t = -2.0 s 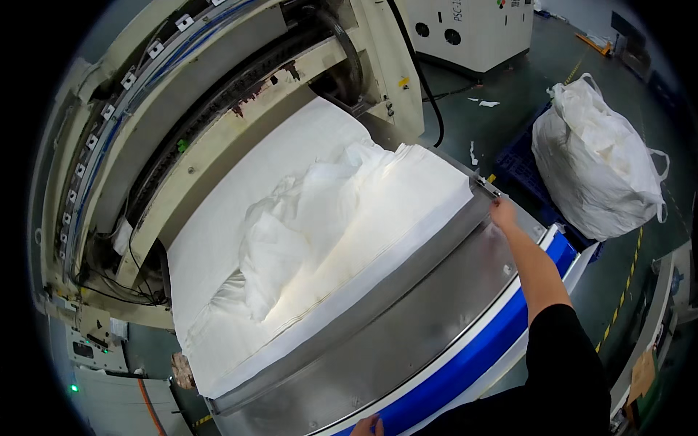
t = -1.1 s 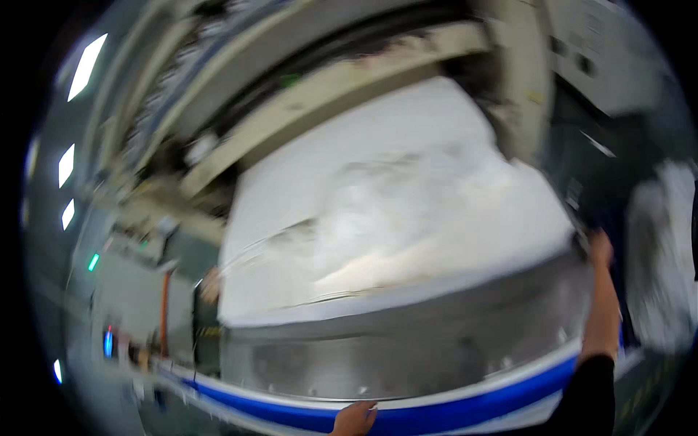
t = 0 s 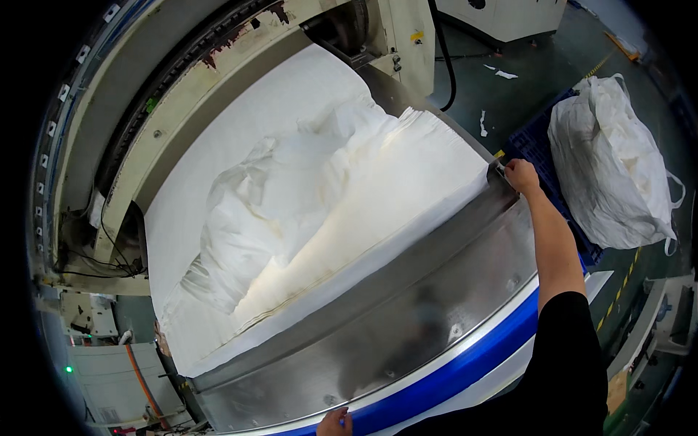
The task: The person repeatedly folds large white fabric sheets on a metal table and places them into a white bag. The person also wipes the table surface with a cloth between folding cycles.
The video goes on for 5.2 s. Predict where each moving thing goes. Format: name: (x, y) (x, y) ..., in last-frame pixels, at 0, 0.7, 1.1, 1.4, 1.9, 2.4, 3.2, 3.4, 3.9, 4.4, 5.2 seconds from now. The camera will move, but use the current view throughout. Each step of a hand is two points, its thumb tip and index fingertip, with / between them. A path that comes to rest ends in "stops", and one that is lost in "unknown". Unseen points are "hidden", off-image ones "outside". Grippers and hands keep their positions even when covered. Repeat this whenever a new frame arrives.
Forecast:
bundle of white fabric sheets: hidden hidden hidden hidden hidden (204, 359) (195, 363) (195, 363) (202, 369) (244, 342) (326, 306)
left hand: (350, 417)/(347, 410) (352, 410)/(349, 404) (332, 416)/(329, 409) (286, 414)/(285, 408) (226, 390)/(216, 384) (228, 388)/(219, 381) (195, 371)/(184, 363) (195, 370)/(185, 364) (199, 378)/(192, 372) (201, 373)/(199, 368) (187, 378)/(188, 377)
right hand: (507, 168)/(509, 168) (537, 183)/(541, 177) (460, 250)/(467, 253) (377, 315)/(389, 312) (215, 374)/(218, 367) (187, 356)/(190, 352) (187, 352)/(189, 348) (188, 352)/(190, 348) (190, 365)/(193, 362) (299, 283)/(324, 287) (488, 181)/(488, 176)

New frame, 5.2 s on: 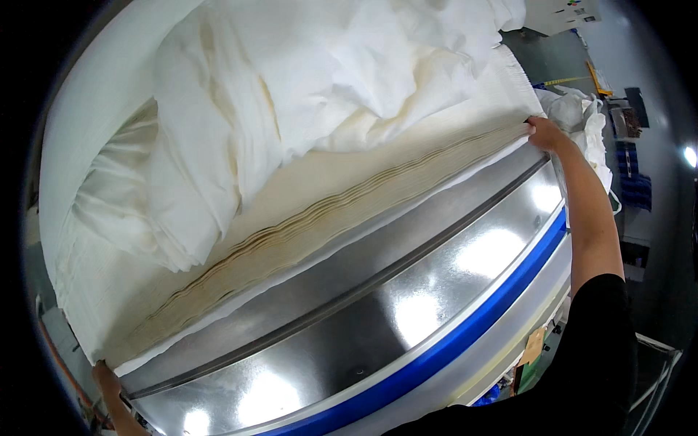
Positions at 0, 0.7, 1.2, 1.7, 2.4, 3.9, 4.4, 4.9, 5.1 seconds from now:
bundle of white fabric sheets: (322, 227) (296, 349) (366, 408) (324, 417) (348, 389) hidden hidden hidden hidden
left hand: (104, 365)/(105, 362) (117, 418)/(115, 407) outside outside (189, 427)/(183, 421) (225, 370)/(206, 364) (227, 363)/(206, 356) (165, 379)/(149, 373) (165, 375)/(149, 369)
right hand: (531, 129)/(527, 124) (591, 158)/(585, 144) (572, 247)/(569, 245) (570, 243)/(571, 244) (501, 302)/(499, 286) (306, 183)/(297, 180) (349, 340)/(349, 334) (192, 366)/(193, 355) (127, 357)/(128, 347)

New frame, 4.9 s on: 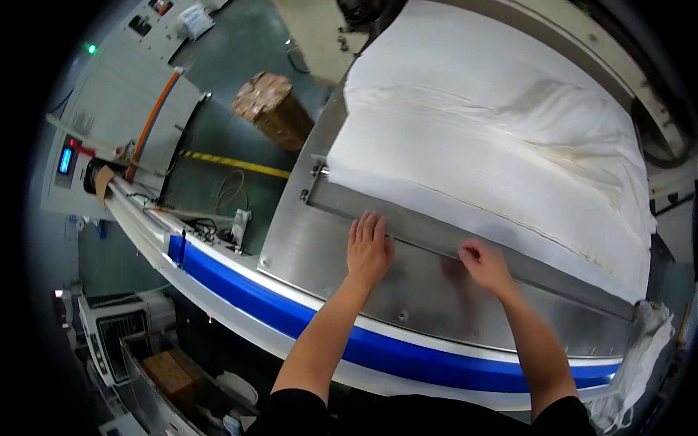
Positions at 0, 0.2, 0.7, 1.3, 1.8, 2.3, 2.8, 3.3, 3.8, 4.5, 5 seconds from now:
bundle of white fabric sheets: hidden hidden (419, 183) (422, 189) (468, 215) (540, 249) (520, 243) (461, 214) (426, 197) (419, 192) (457, 216)
left hand: (388, 237)/(383, 218) (390, 235)/(382, 217) (394, 237)/(386, 217) (357, 179)/(360, 156) (336, 190)/(348, 171) (313, 172)/(312, 169) (322, 182)/(331, 165) (338, 189)/(344, 166) (346, 194)/(356, 168) (347, 194)/(355, 169) (346, 197)/(356, 179)
right hand: (464, 252)/(464, 248) (415, 192)/(417, 190) (375, 153)/(379, 154) (374, 151)/(379, 151) (492, 211)/(495, 220) (615, 270)/(611, 282) (626, 295)/(625, 292) (564, 248)/(562, 243) (371, 163)/(378, 163) (375, 162)/(381, 161) (385, 187)/(392, 189)

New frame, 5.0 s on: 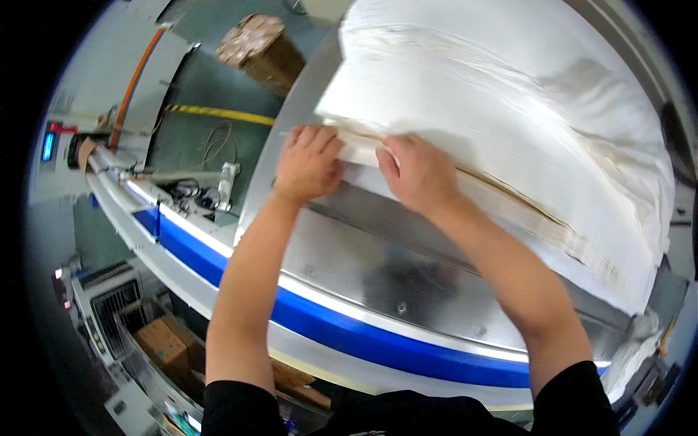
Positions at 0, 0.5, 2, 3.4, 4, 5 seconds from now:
bundle of white fabric sheets: (474, 198) (495, 224) (473, 340) (465, 366) (369, 351) (369, 351)
left hand: (332, 162)/(345, 139) (312, 146)/(311, 136) (207, 239)/(218, 230) (271, 247)/(271, 233) (362, 209)/(353, 188) (309, 124)/(302, 132)
right hand: (382, 152)/(392, 155) (613, 272)/(606, 284) (624, 370)/(625, 364) (569, 388)/(571, 380) (554, 333)/(556, 332) (367, 236)/(377, 230)

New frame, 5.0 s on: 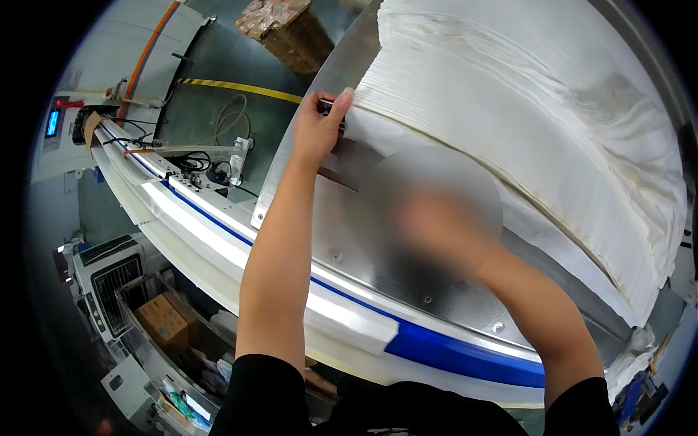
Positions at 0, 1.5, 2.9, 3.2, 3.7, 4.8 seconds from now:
bundle of white fabric sheets: (507, 191) (463, 151) (465, 157) (466, 157) (486, 189) (535, 266)
left hand: (347, 97)/(336, 105) (374, 122)/(383, 91) (374, 134)/(379, 109) (376, 130)/(379, 104) (351, 144)/(372, 116) (264, 118)/(268, 109)
right hand: (402, 222)/(412, 216) (409, 93)/(419, 94) (412, 89)/(421, 89) (409, 92)/(417, 92) (509, 187)/(510, 197) (626, 332)/(628, 325)

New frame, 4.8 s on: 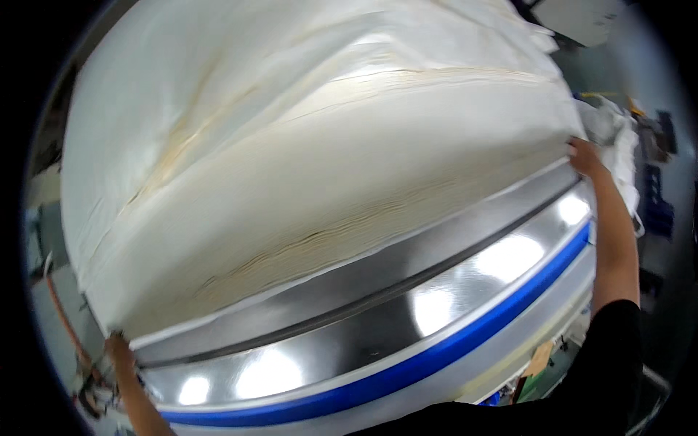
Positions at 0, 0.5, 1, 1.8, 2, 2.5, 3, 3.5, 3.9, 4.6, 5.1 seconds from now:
bundle of white fabric sheets: (344, 245) (313, 246) (325, 239) (386, 369) (377, 368) (375, 359) (349, 376) (253, 416) stops
left hand: (127, 338)/(125, 330) (135, 336)/(135, 329) (106, 349)/(107, 337) (196, 427)/(198, 424) (198, 418)/(197, 416) (170, 408)/(163, 405) (188, 393)/(180, 386) (179, 356)/(167, 351) (172, 343)/(160, 338) (173, 346)/(157, 338) (134, 327)/(117, 317)
right hand: (576, 157)/(571, 146) (592, 144)/(588, 135) unknown

